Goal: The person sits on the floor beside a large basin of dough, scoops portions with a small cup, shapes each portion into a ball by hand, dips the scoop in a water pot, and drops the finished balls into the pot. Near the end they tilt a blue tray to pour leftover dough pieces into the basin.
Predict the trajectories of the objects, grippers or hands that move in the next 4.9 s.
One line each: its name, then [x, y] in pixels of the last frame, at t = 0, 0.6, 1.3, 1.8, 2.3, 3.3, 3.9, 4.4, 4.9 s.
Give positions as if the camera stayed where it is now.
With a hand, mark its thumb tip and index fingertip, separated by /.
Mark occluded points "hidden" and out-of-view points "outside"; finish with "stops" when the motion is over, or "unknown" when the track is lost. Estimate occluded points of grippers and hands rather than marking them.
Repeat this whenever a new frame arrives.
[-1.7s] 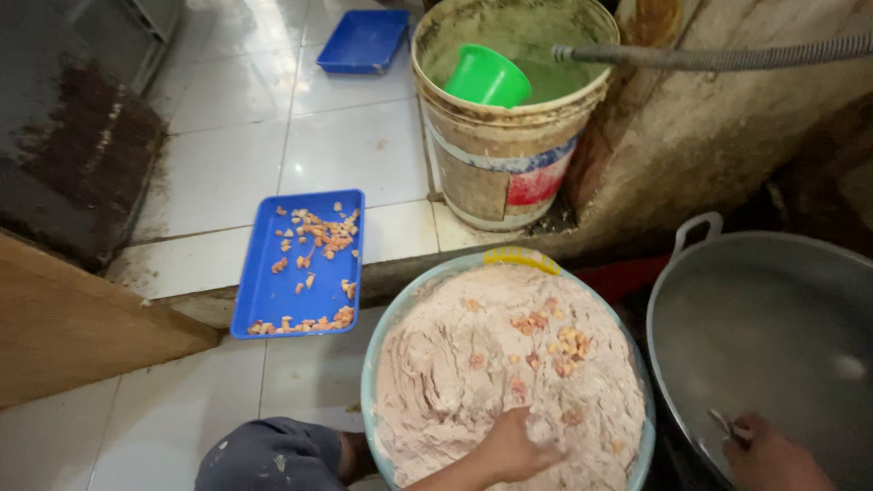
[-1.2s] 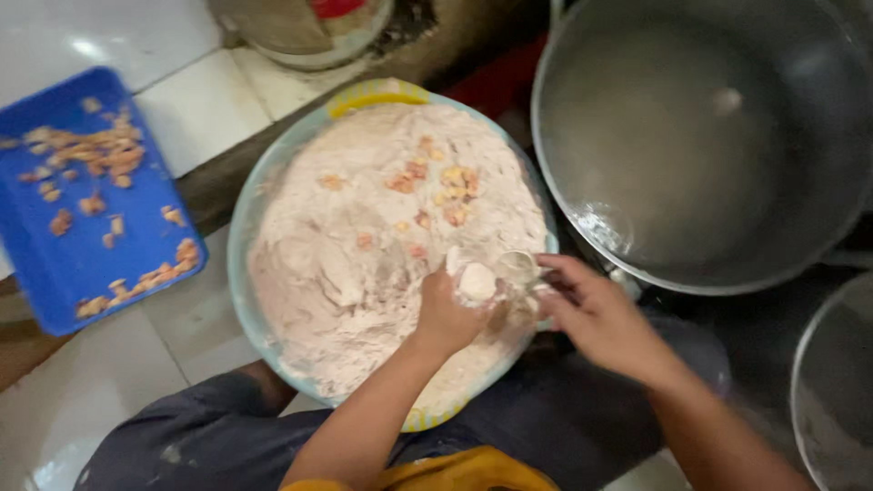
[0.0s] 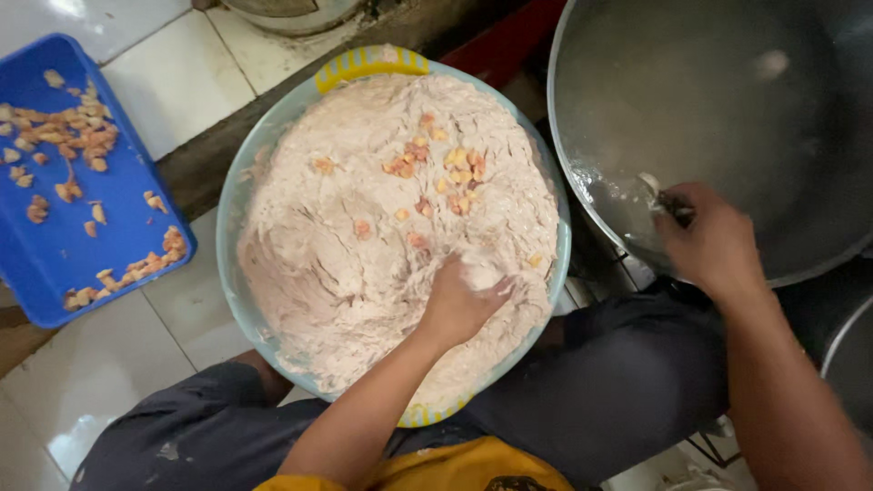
small metal scoop with black handle: [659, 196] [523, 283] [562, 272] [586, 240] [673, 177] [601, 220] [647, 197] [579, 255] [535, 305]
dough ball: [479, 273] [496, 285] [549, 249] [573, 219] hidden hidden hidden hidden hidden
dough ball: hidden hidden hidden hidden [480, 263] [593, 201] hidden hidden hidden
dough ball: hidden hidden hidden hidden hidden hidden hidden [490, 271] [512, 292]
left hand: [512, 279]/[505, 266] [514, 291]/[497, 267] [498, 288]/[482, 254] [497, 275]/[501, 259] [509, 264]/[499, 254] [524, 330]/[506, 312] [533, 283]/[518, 262] [517, 285]/[512, 267] [520, 302]/[509, 287]
right hand: [651, 213]/[667, 191] [543, 316]/[534, 278] [576, 278]/[552, 268] [599, 244]/[573, 231] [651, 185]/[661, 152] [604, 219]/[583, 206] [644, 221]/[652, 199] [591, 290]/[588, 266] [543, 326]/[530, 265]

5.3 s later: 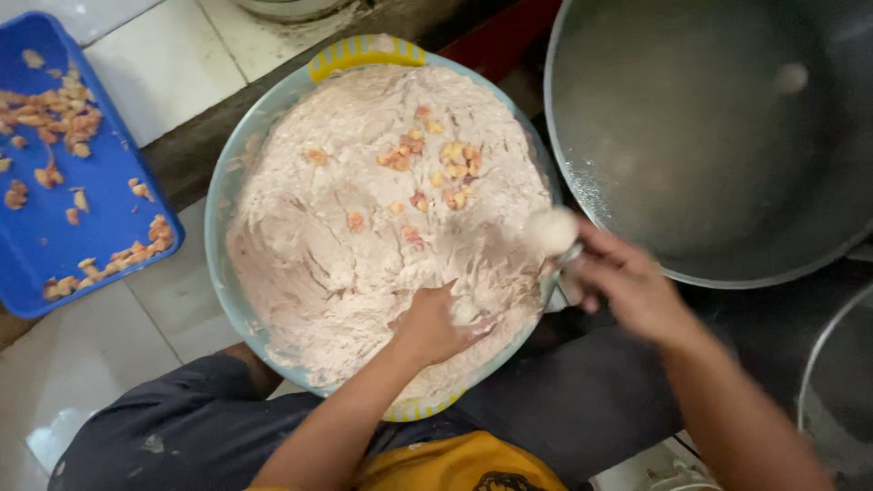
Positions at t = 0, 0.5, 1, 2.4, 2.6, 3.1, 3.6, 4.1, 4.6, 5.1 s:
small metal scoop with black handle: [562, 248] [610, 144] [640, 136] [641, 176] [670, 174] [549, 255] [507, 306] [633, 152] [663, 165] [527, 272]
dough ball: [550, 230] [598, 131] hidden hidden hidden hidden hidden hidden hidden hidden
dough ball: hidden hidden [467, 274] [628, 171] hidden hidden hidden hidden hidden hidden
dough ball: hidden hidden hidden hidden hidden [463, 284] [488, 294] [620, 137] hidden hidden
left hand: [492, 322]/[472, 288] [462, 281]/[447, 272] [498, 294]/[490, 277] [401, 246]/[382, 241] [393, 217]/[360, 204] [489, 286]/[469, 273] [501, 316]/[470, 280] [435, 266]/[407, 243] [456, 256]/[437, 244] [502, 287]/[480, 263]
right hand: [576, 263]/[558, 223] [595, 148]/[597, 103] [630, 159]/[647, 119] [636, 192]/[648, 158] [661, 183]/[675, 157] [569, 282]/[564, 263] [516, 320]/[494, 287] [614, 157]/[632, 117] [643, 173]/[667, 154] [550, 301]/[538, 278]

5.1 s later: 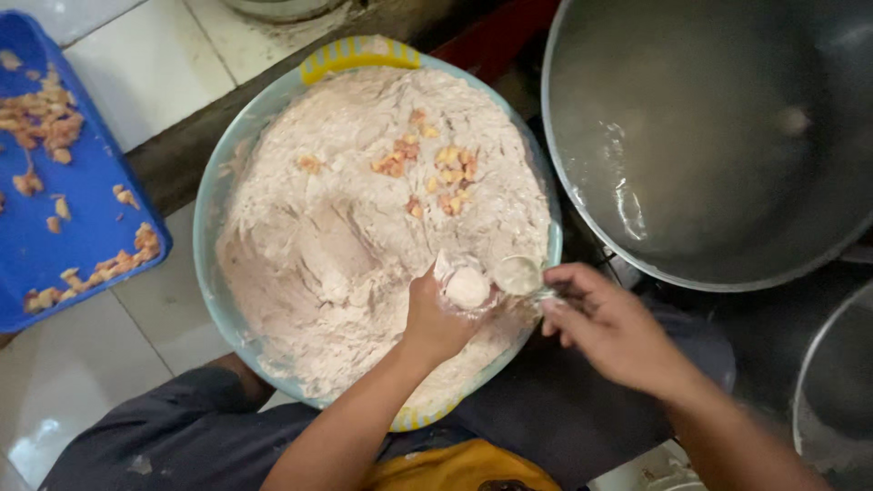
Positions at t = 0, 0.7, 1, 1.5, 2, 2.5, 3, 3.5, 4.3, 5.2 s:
small metal scoop with black handle: [524, 278] [553, 256] [655, 176] [621, 203] [507, 289] [562, 240] [660, 157] [613, 198] [520, 276] [505, 264]
dough ball: [467, 286] [543, 241] [638, 168] hidden hidden hidden hidden hidden hidden hidden
dough ball: hidden hidden hidden hidden [483, 288] [550, 223] hidden hidden hidden hidden
dough ball: hidden hidden hidden hidden hidden hidden hidden [452, 265] [472, 281] [485, 268]
left hand: [500, 294]/[476, 270] [485, 293]/[454, 264] [454, 234]/[435, 211] [470, 254]/[464, 266] [505, 295]/[480, 273] [488, 297]/[467, 269] [484, 239]/[457, 218] [479, 271]/[480, 250] [505, 289]/[481, 258] [471, 326]/[457, 308]
right hand: [548, 307]/[536, 284] [564, 263]/[540, 239] [648, 188]/[660, 149] [628, 235]/[635, 211] [526, 325]/[520, 269] [563, 249]/[542, 237] [645, 167]/[665, 130] [622, 233]/[630, 206] [544, 312]/[533, 263] [529, 292]/[520, 245]

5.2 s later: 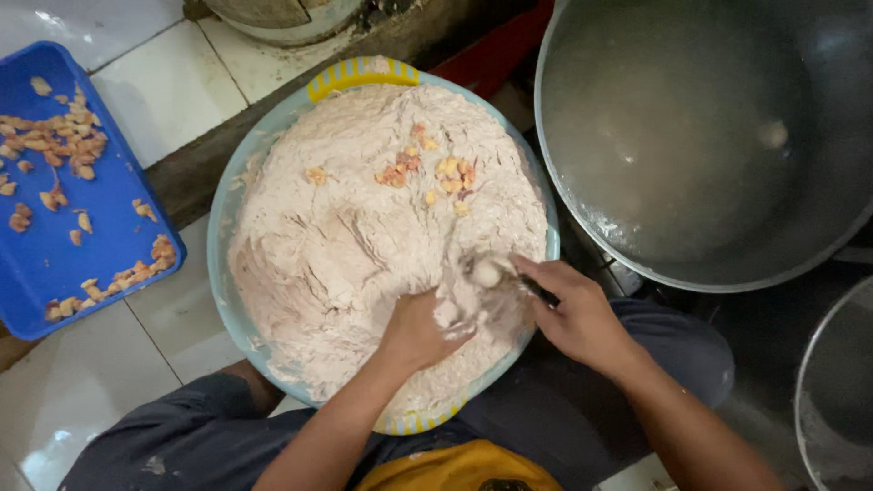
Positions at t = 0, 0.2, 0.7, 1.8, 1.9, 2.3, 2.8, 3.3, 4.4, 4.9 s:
small metal scoop with black handle: [505, 270] [565, 239] [626, 201] [624, 204] [605, 221] [512, 272] [505, 278] [640, 162] [592, 217] [512, 274]
dough ball: hidden hidden hidden [455, 254] [459, 259] [477, 282] [490, 272] [630, 146] hidden hidden
dough ball: hidden hidden hidden hidden hidden hidden hidden hidden [452, 261] [476, 278]
left hand: [474, 332]/[459, 315] [475, 312]/[460, 292] [519, 314]/[510, 277] [487, 269]/[462, 242] [475, 262]/[475, 245] [508, 290]/[481, 262] [486, 308]/[418, 244] [445, 258]/[424, 237] [475, 269]/[459, 237] [508, 287]/[483, 259]
right hand: [528, 297]/[519, 252] [568, 267]/[570, 238] [621, 222]/[637, 203] [625, 238]/[656, 201] [612, 259]/[634, 222] [531, 310]/[524, 258] [516, 289]/[495, 272] [625, 166]/[630, 145] [597, 247]/[612, 222] [533, 310]/[524, 258]

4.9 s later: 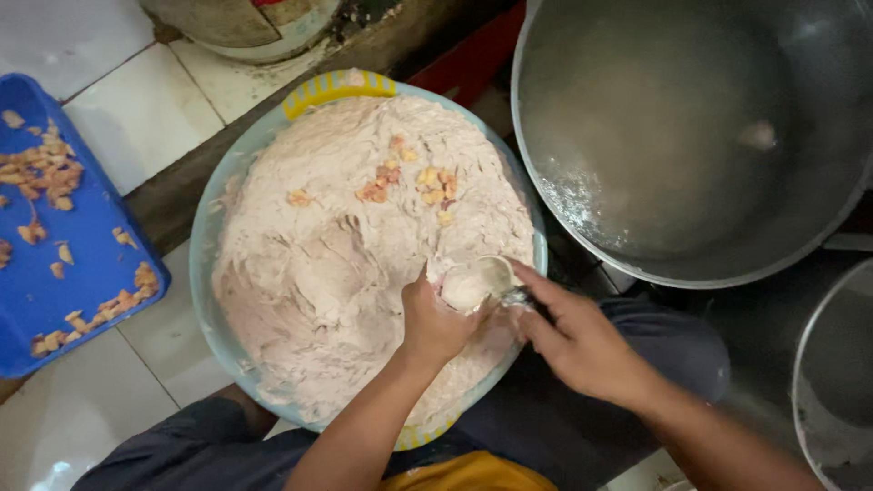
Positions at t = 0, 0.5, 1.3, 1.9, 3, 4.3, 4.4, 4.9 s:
small metal scoop with black handle: [499, 282] [503, 291] [630, 187] [560, 253] [611, 198] [512, 282] [504, 296] [550, 257]
dough ball: [464, 288] [490, 278] hidden hidden hidden hidden hidden hidden
dough ball: hidden hidden hidden [457, 284] [606, 177] hidden hidden hidden
dough ball: hidden hidden hidden hidden hidden [478, 286] [485, 290] [539, 240]
left hand: [496, 296]/[469, 268] [475, 303]/[437, 258] [437, 276]/[420, 260] [474, 281]/[480, 282] [473, 260]/[463, 250] [499, 291]/[481, 269] [499, 292]/[486, 276] [483, 301]/[463, 287]
right hand: [523, 318]/[511, 265] [521, 297]/[499, 286] [625, 209]/[635, 167] [576, 289]/[575, 265] [609, 200]/[594, 177] [531, 319]/[519, 263] [527, 327]/[511, 274] [559, 257]/[533, 241]

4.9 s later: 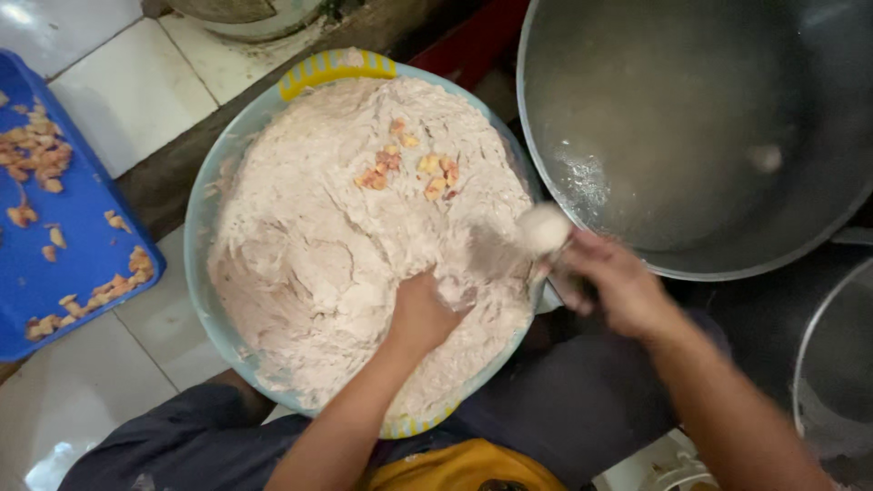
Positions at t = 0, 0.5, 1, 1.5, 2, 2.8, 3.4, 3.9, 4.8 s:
small metal scoop with black handle: [552, 247] [638, 163] [611, 192] [498, 279] [521, 274] [592, 145] [507, 275] [618, 175] [589, 205]
dough ball: hidden hidden [453, 268] [474, 283] [505, 260] hidden hidden hidden hidden
dough ball: hidden hidden hidden hidden hidden hidden [494, 269] [612, 155] hidden
left hand: [483, 290]/[463, 276] [466, 219]/[448, 193] [484, 282]/[464, 263] [501, 295]/[476, 264] [479, 298]/[458, 262] [487, 248]/[474, 232] [506, 277]/[495, 259] [480, 259]/[469, 240] [496, 235]/[495, 243]
right hand: [562, 248]/[535, 231] [624, 169]/[634, 130] [615, 225]/[628, 200] [519, 317]/[512, 258] [537, 285]/[512, 249] [587, 155]/[589, 125] [523, 294]/[509, 263] [620, 178]/[608, 161] [604, 235]/[609, 211]

